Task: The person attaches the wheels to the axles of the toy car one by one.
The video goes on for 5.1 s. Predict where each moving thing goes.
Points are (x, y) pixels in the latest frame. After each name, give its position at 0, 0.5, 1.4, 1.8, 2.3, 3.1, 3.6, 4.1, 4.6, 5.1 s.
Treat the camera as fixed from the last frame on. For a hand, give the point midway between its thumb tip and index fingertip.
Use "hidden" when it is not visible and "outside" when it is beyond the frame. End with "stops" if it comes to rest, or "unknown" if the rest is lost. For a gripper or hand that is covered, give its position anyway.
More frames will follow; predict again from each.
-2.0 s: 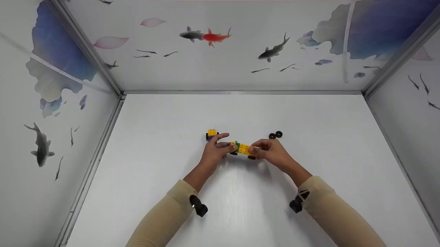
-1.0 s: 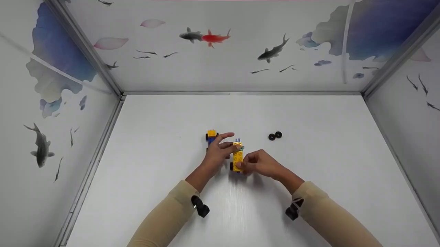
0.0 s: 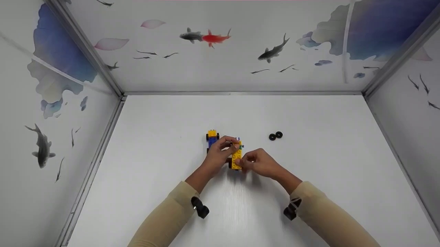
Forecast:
yellow toy car with green stripe: (236, 156) (237, 151) stops
black toy wheel: (279, 134) (279, 134) (279, 134) (279, 134) (278, 135) (281, 143) (280, 143) (266, 139) (251, 138) (245, 140)
right hand: (241, 165) (243, 161) (248, 156) (267, 144) (281, 137) (282, 144) (282, 143) (267, 139) (252, 140) (247, 141)

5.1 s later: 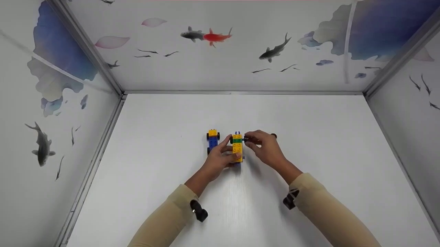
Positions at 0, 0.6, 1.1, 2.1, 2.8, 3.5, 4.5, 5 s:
black toy wheel: (274, 136) (274, 136) (274, 136) (274, 136) (274, 136) (273, 141) (261, 142) (250, 148)
right hand: (247, 140) (249, 142) (247, 143) (247, 143) (269, 136) (275, 143) (263, 143) (252, 150)

